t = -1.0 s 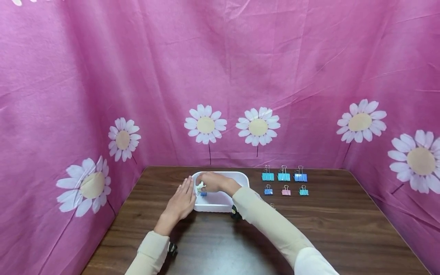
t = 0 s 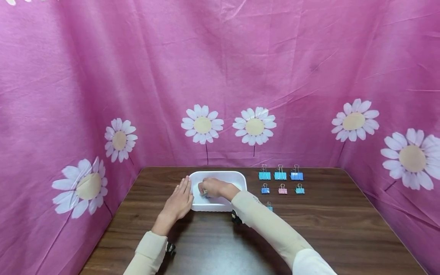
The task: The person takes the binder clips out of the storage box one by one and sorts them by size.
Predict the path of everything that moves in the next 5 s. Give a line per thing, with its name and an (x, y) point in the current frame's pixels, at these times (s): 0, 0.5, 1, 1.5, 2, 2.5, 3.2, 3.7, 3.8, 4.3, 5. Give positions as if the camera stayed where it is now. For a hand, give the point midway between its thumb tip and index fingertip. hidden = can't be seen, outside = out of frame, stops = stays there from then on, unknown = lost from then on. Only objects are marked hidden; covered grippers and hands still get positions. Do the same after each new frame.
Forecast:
small blue binder clip: (205, 192) (208, 193) (210, 185) (215, 181) (223, 179) (233, 177) (249, 179) (265, 184) (268, 184) (281, 190) (284, 200)
right hand: (209, 197) (212, 193) (213, 187) (217, 183) (226, 180) (238, 178) (257, 179) (273, 184) (277, 185) (289, 191) (295, 201)

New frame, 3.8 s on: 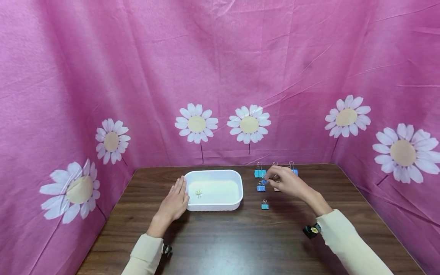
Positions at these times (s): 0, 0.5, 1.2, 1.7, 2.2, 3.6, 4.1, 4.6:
small blue binder clip: (263, 183) (276, 188) (280, 198) (281, 205) stops
right hand: (272, 183) (285, 189) (290, 199) (291, 206) (289, 205) (252, 181) (232, 176) (217, 175)

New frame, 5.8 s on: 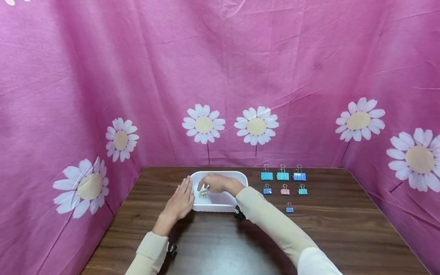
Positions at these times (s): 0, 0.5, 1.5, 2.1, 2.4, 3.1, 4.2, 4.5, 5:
small yellow binder clip: (204, 193) (209, 197) (212, 189) (218, 187) (222, 186) (241, 180) (279, 184) (287, 187) (299, 192)
right hand: (208, 191) (212, 202) (214, 193) (220, 190) (223, 190) (244, 181) (287, 184) (297, 189) (308, 194)

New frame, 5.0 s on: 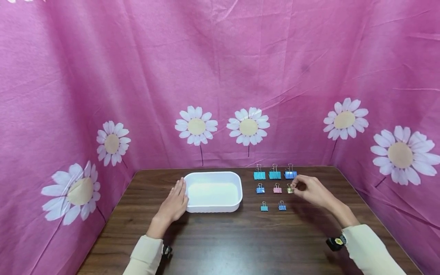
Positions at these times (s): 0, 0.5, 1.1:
small yellow binder clip: (291, 190) (299, 194) (300, 204)
right hand: (300, 192) (307, 195) (308, 205)

